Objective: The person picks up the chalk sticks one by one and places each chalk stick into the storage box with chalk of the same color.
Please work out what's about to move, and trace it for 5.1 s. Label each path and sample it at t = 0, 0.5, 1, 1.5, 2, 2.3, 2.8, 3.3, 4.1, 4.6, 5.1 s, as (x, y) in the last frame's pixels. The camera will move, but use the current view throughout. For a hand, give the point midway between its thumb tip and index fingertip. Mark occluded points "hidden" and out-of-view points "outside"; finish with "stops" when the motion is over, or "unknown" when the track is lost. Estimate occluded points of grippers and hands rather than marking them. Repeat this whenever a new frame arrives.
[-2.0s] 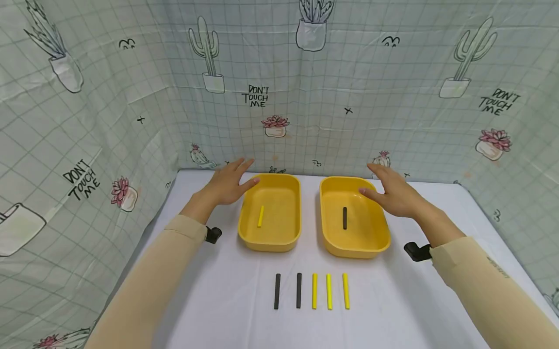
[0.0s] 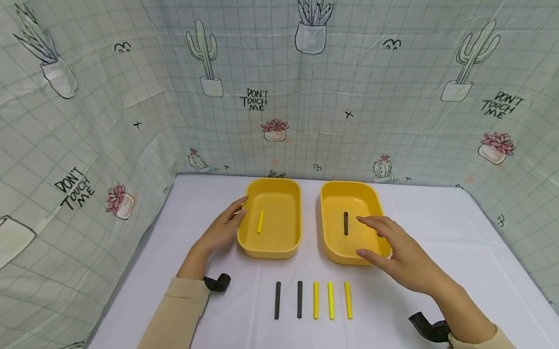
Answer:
yellow chalk stick: (348, 300) (348, 300) (348, 300) (348, 300) (348, 300) (347, 300) (346, 299) (342, 294) (323, 272) (317, 258) (312, 240)
right hand: (358, 233) (356, 248) (349, 272) (346, 288) (347, 296) (347, 299) (345, 297) (341, 292) (324, 270) (318, 256) (314, 239)

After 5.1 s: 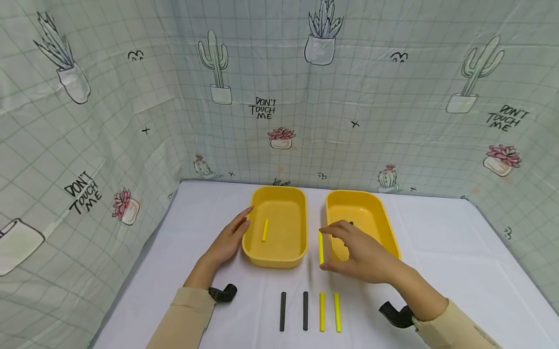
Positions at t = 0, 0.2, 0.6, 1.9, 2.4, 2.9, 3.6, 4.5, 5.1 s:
yellow chalk stick: (321, 248) (317, 242) (309, 234) (288, 223) (281, 225) (276, 226) stops
right hand: (321, 247) (318, 240) (310, 232) (290, 222) (283, 224) (279, 224) (274, 226) stops

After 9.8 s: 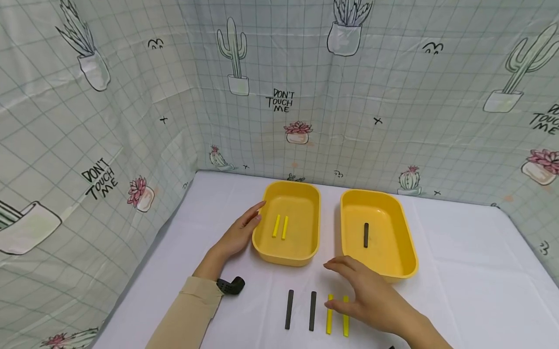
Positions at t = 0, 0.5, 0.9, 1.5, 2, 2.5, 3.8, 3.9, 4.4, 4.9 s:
yellow chalk stick: (329, 314) (329, 314) (329, 314) (329, 312) (328, 311) (325, 303) (310, 247) (310, 244) (306, 233) (303, 228)
right hand: (324, 283) (327, 298) (327, 308) (326, 313) (325, 311) (324, 301) (312, 245) (311, 242) (308, 232) (306, 228)

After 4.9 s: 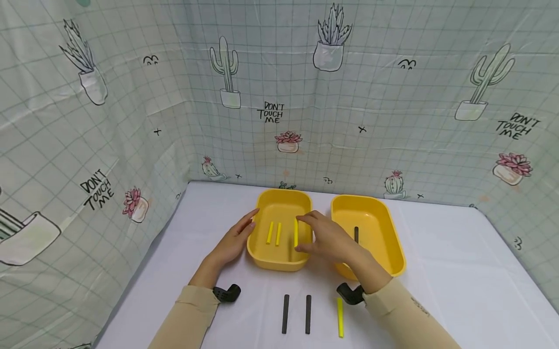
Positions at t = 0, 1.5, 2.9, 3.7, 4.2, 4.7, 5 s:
right hand: (298, 232) (289, 233) (289, 234) (288, 227) (301, 236) (313, 248) (319, 258)

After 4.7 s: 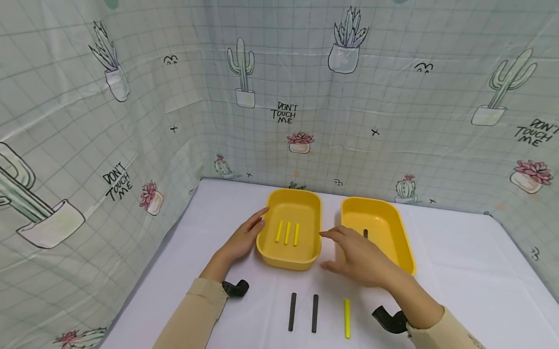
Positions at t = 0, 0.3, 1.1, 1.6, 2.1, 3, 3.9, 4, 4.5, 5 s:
yellow chalk stick: (348, 318) (348, 318) (348, 318) (348, 318) (348, 318) (346, 317) (346, 313) (345, 311) (338, 302) (330, 285)
right hand: (323, 248) (328, 258) (336, 283) (339, 299) (341, 314) (344, 318) (343, 314) (343, 313) (337, 302) (329, 284)

